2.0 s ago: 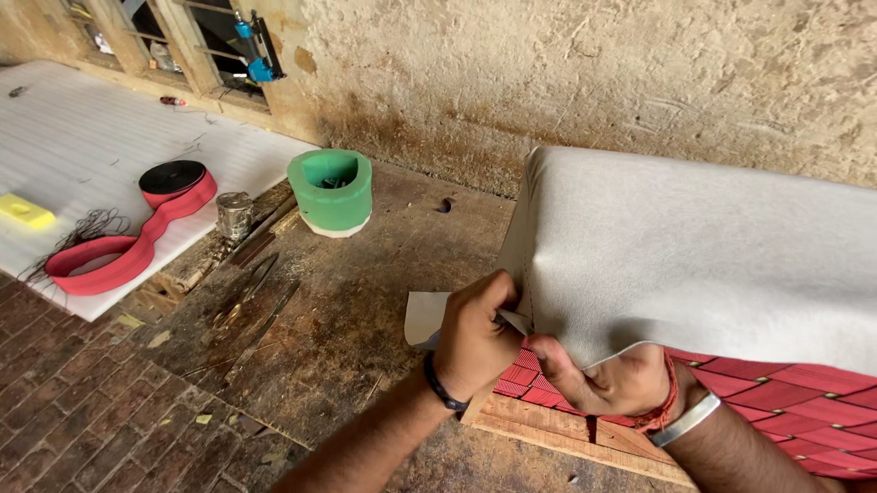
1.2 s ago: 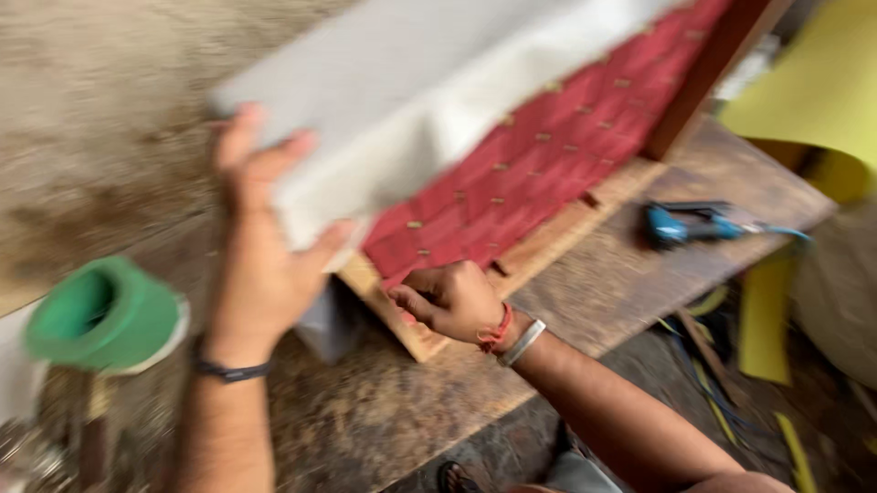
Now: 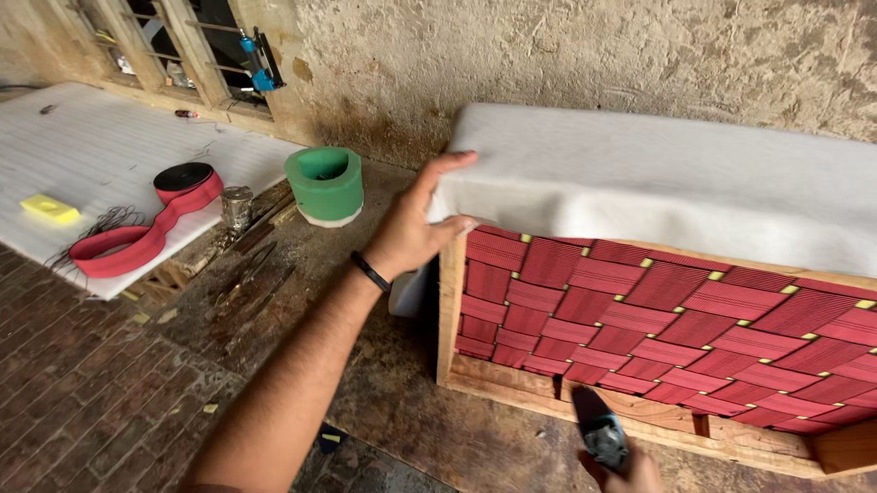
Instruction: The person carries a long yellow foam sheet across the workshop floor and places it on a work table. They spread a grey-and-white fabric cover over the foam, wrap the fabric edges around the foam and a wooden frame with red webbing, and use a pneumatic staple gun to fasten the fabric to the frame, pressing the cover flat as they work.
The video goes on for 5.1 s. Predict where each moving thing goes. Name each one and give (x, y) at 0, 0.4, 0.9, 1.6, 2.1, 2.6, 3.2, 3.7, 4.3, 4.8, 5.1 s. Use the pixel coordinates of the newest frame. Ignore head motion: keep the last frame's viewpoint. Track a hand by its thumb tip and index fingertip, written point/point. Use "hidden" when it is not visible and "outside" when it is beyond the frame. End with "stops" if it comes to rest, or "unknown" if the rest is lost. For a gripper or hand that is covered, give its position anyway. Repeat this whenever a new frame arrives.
wooden seat frame with red webbing and grey-white cover: (658, 274) (642, 270) (652, 280) (707, 307) (744, 303) (772, 316) (866, 311) outside outside (551, 425) (559, 423)
blue pneumatic staple gun: (600, 429) (535, 323) (556, 349) (630, 489) outside outside outside outside stops
left hand: (475, 225)/(472, 161) (510, 247)/(511, 180) (519, 256)/(525, 192) (487, 257)/(498, 193) (661, 227)/(618, 165) outside outside outside/(861, 419) outside outside outside/(526, 460)
right hand: (584, 447)/(601, 410) (516, 340)/(537, 333) (526, 352)/(549, 348) outside/(651, 484) outside outside outside outside outside outside outside

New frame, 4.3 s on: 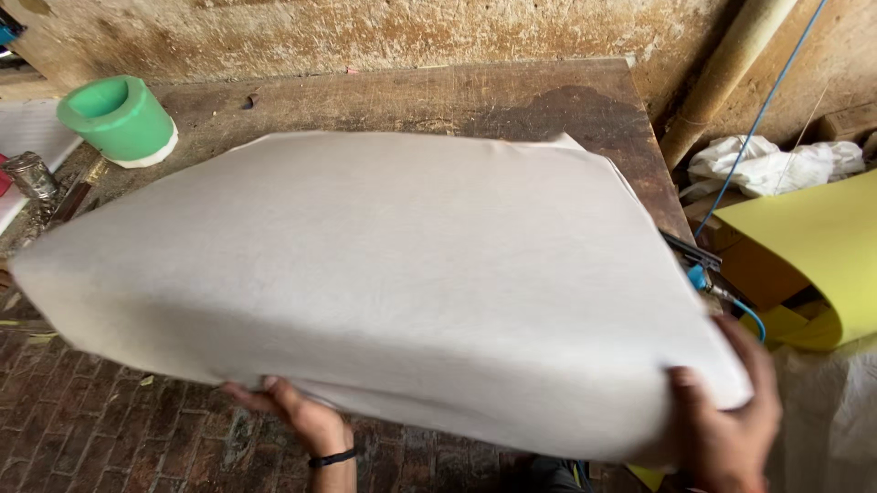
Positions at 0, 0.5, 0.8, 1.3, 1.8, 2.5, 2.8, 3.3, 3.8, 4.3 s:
wooden seat frame with red webbing and grey-white cover: (404, 281) (369, 242) (374, 238) (370, 225) (375, 234) (391, 251) (382, 280) (278, 422) outside outside
left hand: (263, 377)/(224, 379) (297, 340)/(287, 343) (391, 306)/(365, 277) (434, 177)/(425, 153) (454, 171)/(440, 146) (388, 391)/(403, 378) (355, 452)/(371, 431) outside outside outside
right hand: (675, 367)/(723, 326) (513, 375)/(533, 331) (466, 340)/(452, 298) (492, 151)/(515, 133) (508, 141)/(527, 145) (530, 149)/(522, 160) (541, 189)/(533, 193) (409, 245)/(407, 238) (211, 358)/(211, 358) (318, 372)/(328, 369)

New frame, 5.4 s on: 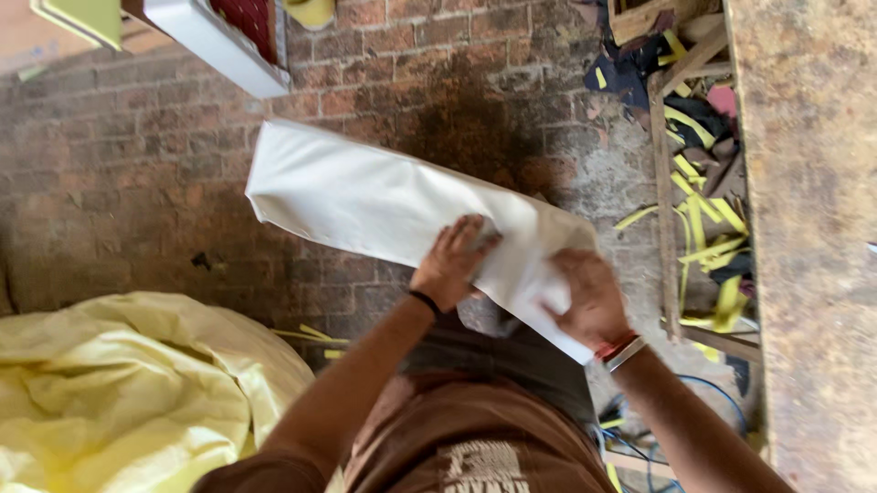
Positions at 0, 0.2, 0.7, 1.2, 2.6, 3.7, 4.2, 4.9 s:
wooden seat frame with red webbing and grey-white cover: (425, 219) (425, 217) (436, 221) (425, 217) (432, 241) (487, 259) (462, 258) (464, 245)
blue pneumatic staple gun: outside outside outside outside outside outside outside (549, 430)
left hand: (480, 293)/(501, 232) (476, 297)/(497, 236) (504, 278)/(508, 274) (511, 287)/(510, 270) (608, 291)/(634, 275) (532, 339)/(534, 332) (533, 318)/(542, 303) (554, 313)/(567, 305)
right hand: (543, 307)/(558, 258) (556, 313)/(534, 294) (583, 315)/(564, 285) (542, 323)/(541, 275) (556, 358)/(555, 342) outside unknown

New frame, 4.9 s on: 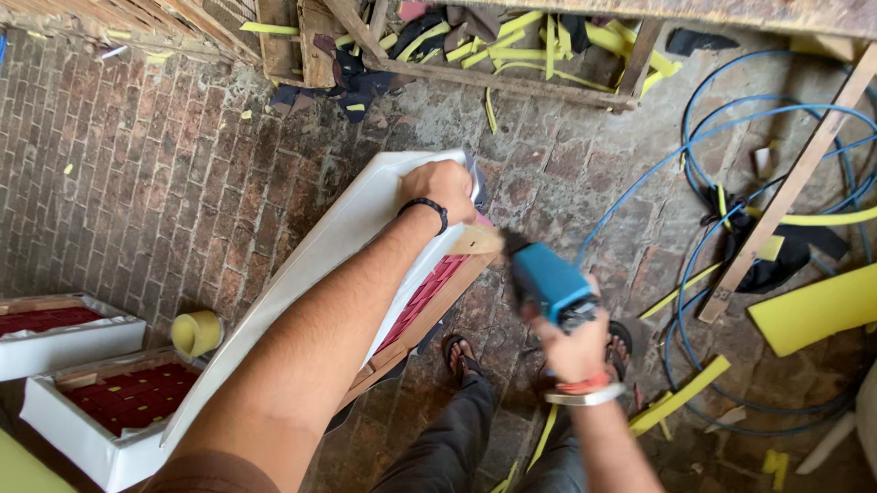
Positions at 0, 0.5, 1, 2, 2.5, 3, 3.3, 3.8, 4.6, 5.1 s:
wooden seat frame with red webbing and grey-white cover: (343, 288) (349, 285) (331, 298) (349, 277) (324, 288) (286, 239) (307, 196) (312, 227) (176, 400) (221, 368)
blue pneumatic staple gun: (548, 281) (490, 297) (573, 246) hidden hidden hidden hidden hidden hidden hidden
left hand: (465, 218)/(462, 202) (459, 201)/(464, 192) (470, 201)/(466, 194) (316, 276)/(279, 261) (226, 381)/(238, 370) (208, 281)/(170, 279) (196, 245)/(151, 249) (283, 324)/(284, 307) outside outside
right hand: (542, 314)/(549, 289) (477, 318)/(467, 293) (550, 275)/(563, 253) (402, 233)/(392, 169) (328, 277)/(307, 212) (381, 206)/(372, 147) (366, 337)/(389, 315) (361, 254)/(357, 239) (264, 248)/(276, 249) (339, 212)/(359, 220)

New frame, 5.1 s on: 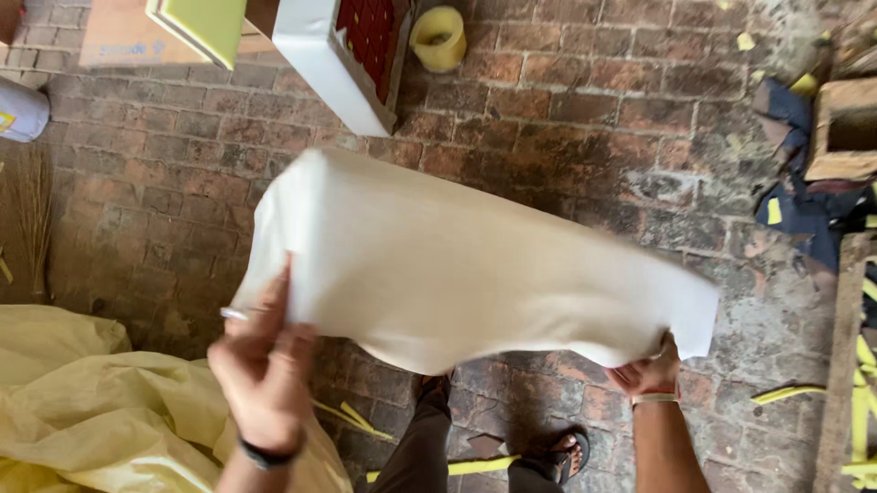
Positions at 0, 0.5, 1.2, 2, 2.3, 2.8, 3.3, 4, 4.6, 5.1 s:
wooden seat frame with red webbing and grey-white cover: (473, 267) (670, 286) (750, 384) (747, 394) (785, 409) (754, 420) (741, 406) (695, 376) (622, 355) (645, 323)
left hand: (302, 320)/(278, 262) (514, 283)/(495, 213) (431, 370)/(492, 344) (459, 287)/(498, 306) (508, 229)/(516, 232) (449, 363)/(503, 344) (504, 367)/(505, 366) (467, 391)/(476, 376) (510, 370)/(558, 345) (485, 332)/(547, 303)
right hand: (669, 331)/(647, 332) outside (581, 390)/(649, 343) (529, 426)/(525, 380) (566, 342)/(567, 340) (521, 411)/(520, 416) (493, 408)/(540, 376) (475, 400)/(492, 388) (436, 377)/(451, 367) (448, 356)/(459, 353)

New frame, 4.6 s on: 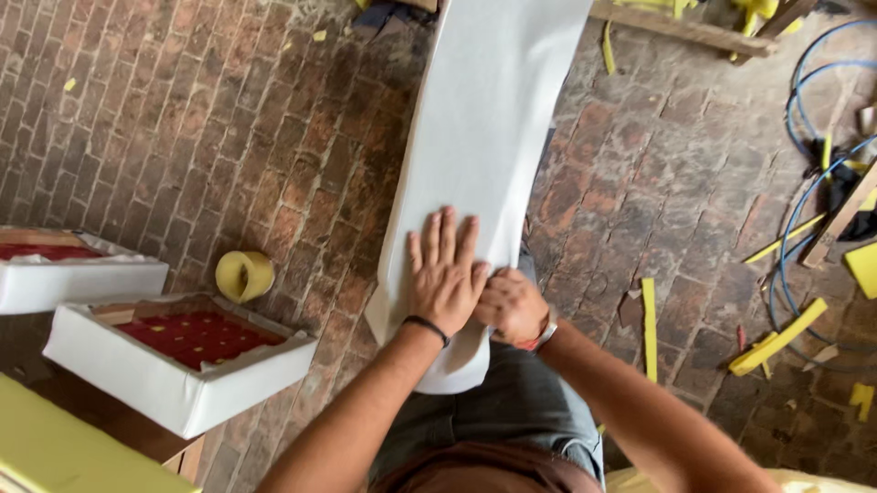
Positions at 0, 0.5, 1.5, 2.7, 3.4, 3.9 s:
wooden seat frame with red webbing and grey-white cover: (480, 171) (465, 150) (482, 110) (503, 123) (494, 104) (482, 107)
blue pneumatic staple gun: hidden hidden outside (554, 273) outside hidden
left hand: (486, 264)/(469, 220) (454, 281)/(432, 223) (481, 282)/(454, 215) (454, 263)/(476, 183) (544, 183)/(480, 126) (547, 101)/(505, 52)
right hand: (482, 331)/(473, 315) (477, 319)/(475, 307) outside (535, 301)/(526, 287) outside unknown

